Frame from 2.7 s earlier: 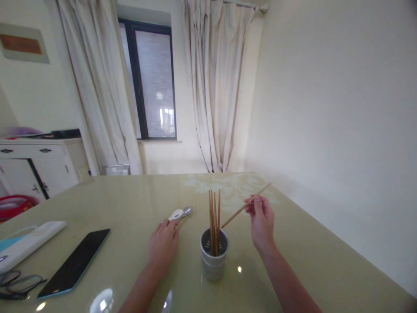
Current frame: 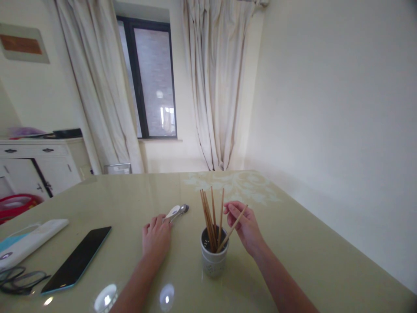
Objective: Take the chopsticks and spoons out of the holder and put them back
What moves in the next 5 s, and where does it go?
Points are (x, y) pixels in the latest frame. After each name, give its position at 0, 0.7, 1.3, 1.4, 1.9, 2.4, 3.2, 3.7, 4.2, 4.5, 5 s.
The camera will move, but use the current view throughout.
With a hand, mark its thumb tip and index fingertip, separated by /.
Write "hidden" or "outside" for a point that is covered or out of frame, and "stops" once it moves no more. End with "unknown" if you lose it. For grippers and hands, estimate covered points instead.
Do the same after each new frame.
large metal spoon: (181, 211) (184, 211) (187, 204) (185, 202) (210, 218) (241, 201) (216, 219) (216, 223) (217, 220) (215, 231) (216, 229)
bunch of wooden chopsticks: (208, 221) (208, 221) (208, 221) (208, 221) (198, 230) (201, 232) (196, 222) (201, 225) stops
wooden chopstick: (233, 228) (222, 224) hidden hidden hidden hidden hidden hidden hidden hidden hidden
left hand: (168, 222)/(170, 221) (174, 218)/(175, 221) (181, 217)/(183, 216) (179, 216)/(181, 215) (196, 233)/(203, 227) (195, 239)/(195, 221) (206, 226)/(210, 226) (210, 232)/(213, 232) (212, 233)/(215, 228) (209, 231)/(212, 222) (210, 231)/(214, 225)
right hand: (229, 205)/(225, 208) (228, 213)/(227, 208) (216, 216)/(214, 214) (215, 218)/(211, 217) (212, 227)/(208, 223) (245, 199)/(240, 202) (216, 214)/(212, 221) (214, 218)/(213, 224) (215, 220)/(214, 229) (217, 221)/(219, 234) (218, 222)/(221, 234)

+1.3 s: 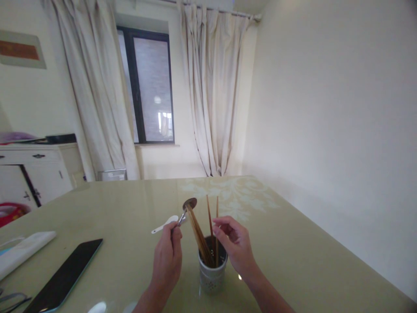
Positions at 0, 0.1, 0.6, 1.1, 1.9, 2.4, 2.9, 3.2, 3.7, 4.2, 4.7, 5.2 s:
large metal spoon: (184, 214) (182, 212) (208, 229) (240, 210) (214, 231) (214, 234) (215, 232) (214, 243) (214, 241) (209, 243) (213, 241) (213, 243)
bunch of wooden chopsticks: (199, 235) (199, 235) (195, 245) (199, 247) (194, 235) (198, 238) (198, 241) (197, 240) (198, 240) (193, 235) (193, 236) (196, 236)
left hand: (178, 227)/(179, 226) (176, 226)/(178, 225) (193, 245)/(201, 238) (192, 252)/(193, 232) (204, 237)/(208, 236) (208, 244)/(211, 243) (210, 245)/(213, 238) (207, 243)/(210, 232) (208, 243)/(212, 236) (203, 237)/(206, 232) (197, 234)/(202, 225) (175, 217)/(180, 218)
right hand: (214, 227)/(212, 223) (213, 229)/(209, 227) (210, 239)/(206, 234) (244, 208)/(239, 210) (214, 224)/(210, 231) (213, 228)/(211, 235) (214, 231)/(212, 240) (215, 232)/(217, 246) (217, 232)/(219, 245) (214, 233)/(216, 245) (214, 232)/(217, 242) (214, 245)/(202, 231)

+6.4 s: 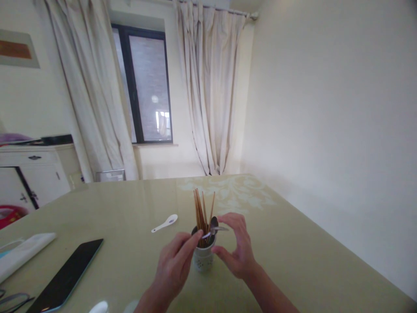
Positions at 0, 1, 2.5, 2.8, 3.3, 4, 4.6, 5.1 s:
white ceramic spoon: (166, 223) (169, 222) (219, 220) (214, 228) (207, 239) (205, 245) (205, 245) (203, 240)
slim metal spoon: (210, 233) (214, 226) (213, 219) (212, 220) (209, 219) (205, 221) (202, 218) (202, 217)
left hand: (193, 245)/(201, 237) (162, 230)/(164, 220) (202, 240)/(201, 225) (207, 247)/(191, 220) (212, 251)/(198, 221) (215, 258)/(204, 223) (212, 255)/(201, 222) (213, 260)/(203, 222)
right hand: (212, 247)/(218, 221) (212, 224)/(213, 220) (228, 216)/(228, 216) (222, 222)/(222, 225) (214, 231)/(218, 240) (210, 224)/(212, 228) (207, 231)/(208, 224) (206, 229)/(207, 224)

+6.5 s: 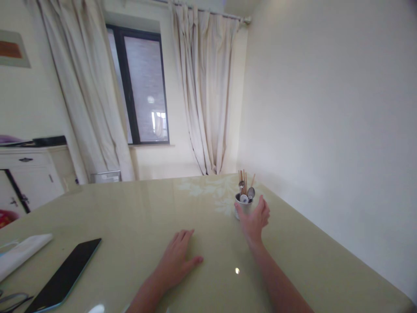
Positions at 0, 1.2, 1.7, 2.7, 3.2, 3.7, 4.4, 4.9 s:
left hand: (199, 256)/(196, 231) (206, 264)/(217, 244) (205, 262)/(214, 237) unknown
right hand: (236, 202)/(258, 196) (178, 262)/(178, 253) (179, 261)/(178, 252) (180, 261)/(187, 247) (180, 256)/(183, 243) (182, 252)/(185, 244) (179, 254)/(183, 243) (176, 255)/(180, 241)

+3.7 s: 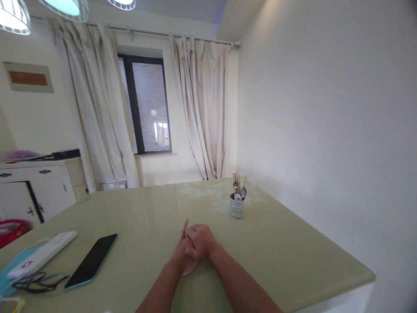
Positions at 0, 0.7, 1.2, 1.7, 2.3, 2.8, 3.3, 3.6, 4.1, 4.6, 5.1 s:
gray utensil holder: (237, 206) (237, 206) (237, 206) (237, 206) (238, 206) (221, 213) (196, 233) (196, 234) (197, 234) (196, 237) (195, 241)
white ceramic spoon: (237, 197) (237, 197) (237, 197) (237, 197) (239, 199) (223, 206) (196, 226) stops
large metal spoon: (243, 193) (243, 193) (243, 193) (243, 193) (244, 194) (228, 199) (201, 213) stops
slim metal spoon: (235, 187) (235, 187) (235, 187) (235, 187) (237, 189) (220, 194) (190, 210) (189, 211) (192, 211) (199, 213) (198, 212)
bunch of wooden chopsticks: (237, 183) (237, 183) (237, 183) (237, 183) (238, 183) (220, 188) (190, 203) stops
left hand: (201, 245)/(213, 234) (200, 243)/(211, 232) (200, 241)/(208, 227) (196, 243)/(200, 240) (191, 231)/(184, 244) (194, 234)/(191, 238) (190, 222)/(192, 214) (189, 219)/(188, 214) (190, 219)/(191, 219) (190, 222)/(194, 224) (192, 224)/(197, 227)
right hand: (185, 246)/(187, 239) (182, 247)/(186, 238) (180, 248)/(183, 237) (188, 242)/(188, 229) (231, 201)/(252, 196) (215, 211)/(222, 205) (187, 241)/(192, 217) (188, 246)/(192, 217) (189, 245)/(192, 219) (191, 238)/(200, 211) (197, 224)/(199, 211)

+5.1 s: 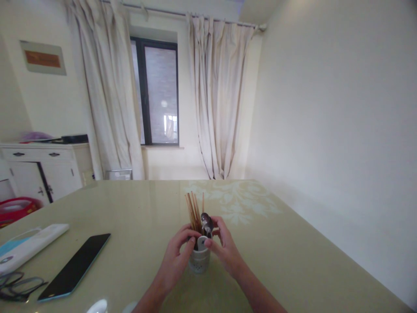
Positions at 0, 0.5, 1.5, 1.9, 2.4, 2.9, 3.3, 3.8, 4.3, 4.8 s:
large metal spoon: (208, 226) (211, 228) (214, 232) stops
slim metal spoon: (205, 222) (208, 229) (208, 231) stops
bunch of wooden chopsticks: (194, 213) (194, 213) (193, 218) (194, 217) (192, 218) (194, 216) (167, 190) (167, 219) (166, 220) (163, 229)
left hand: (196, 236)/(202, 239) (195, 235)/(193, 234) (207, 224)/(205, 222) (206, 225)/(204, 222) (204, 222)/(203, 226) (203, 215)/(202, 216) (175, 184)/(175, 182) (174, 214)/(172, 213) (177, 226)/(175, 224) (166, 240)/(160, 244)
right hand: (204, 241)/(206, 220) (208, 223)/(205, 226) (201, 233)/(203, 232) (201, 234)/(203, 231) (201, 234)/(204, 233) (203, 233)/(204, 233) (203, 233)/(206, 233) (203, 233)/(206, 234) stops

